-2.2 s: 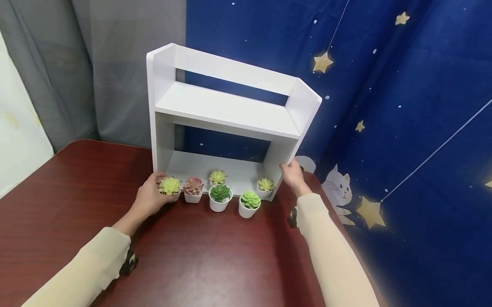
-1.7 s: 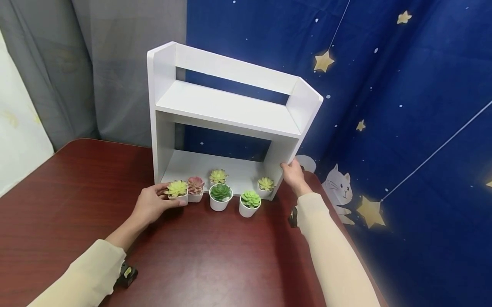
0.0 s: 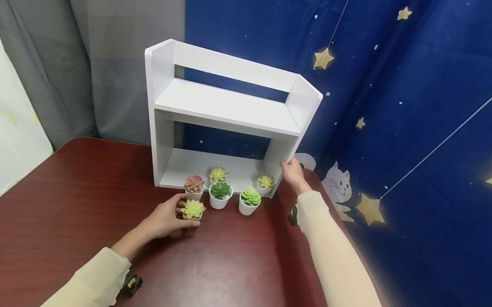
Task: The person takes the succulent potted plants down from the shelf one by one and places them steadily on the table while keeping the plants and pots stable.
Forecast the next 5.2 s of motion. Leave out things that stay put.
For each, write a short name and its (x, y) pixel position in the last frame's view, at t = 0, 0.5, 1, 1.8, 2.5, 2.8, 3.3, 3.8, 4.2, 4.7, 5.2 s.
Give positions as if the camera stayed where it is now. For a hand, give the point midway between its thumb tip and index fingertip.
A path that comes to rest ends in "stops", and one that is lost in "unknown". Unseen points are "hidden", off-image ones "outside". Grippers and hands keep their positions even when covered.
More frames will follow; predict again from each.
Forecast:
yellow-green succulent in white square pot: (218, 176) (218, 176) (218, 176) (218, 176) (220, 176) (220, 175) (213, 169) (208, 160) (217, 159) (225, 184) (232, 210)
left hand: (188, 208) (177, 177) (179, 171) (199, 175) (209, 177) (209, 176) (204, 172) (201, 162) (210, 163) (220, 184) (227, 214)

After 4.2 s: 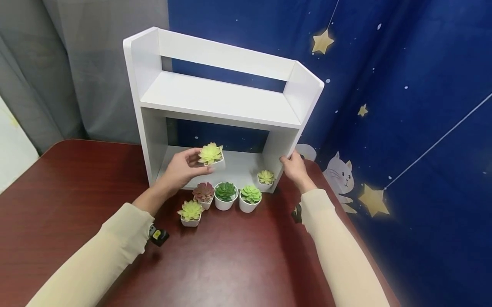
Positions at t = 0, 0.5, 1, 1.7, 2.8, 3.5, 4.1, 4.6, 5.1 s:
yellow-green succulent in white square pot: (212, 157) (222, 183) (231, 210) (232, 221) stops
left hand: (206, 161) (217, 183) (226, 213) (227, 224) (232, 209) (249, 177) (253, 177) stops

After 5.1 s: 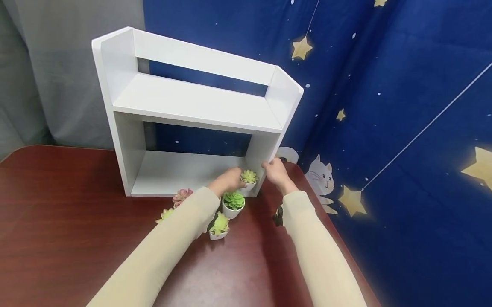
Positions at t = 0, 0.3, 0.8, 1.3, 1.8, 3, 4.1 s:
yellow-green succulent in white square pot: (248, 179) (244, 172) (225, 174) (208, 196) (196, 220) (194, 228) (195, 220)
left hand: (239, 182) (235, 173) (216, 172) (198, 193) (185, 217) (184, 228) (185, 221)

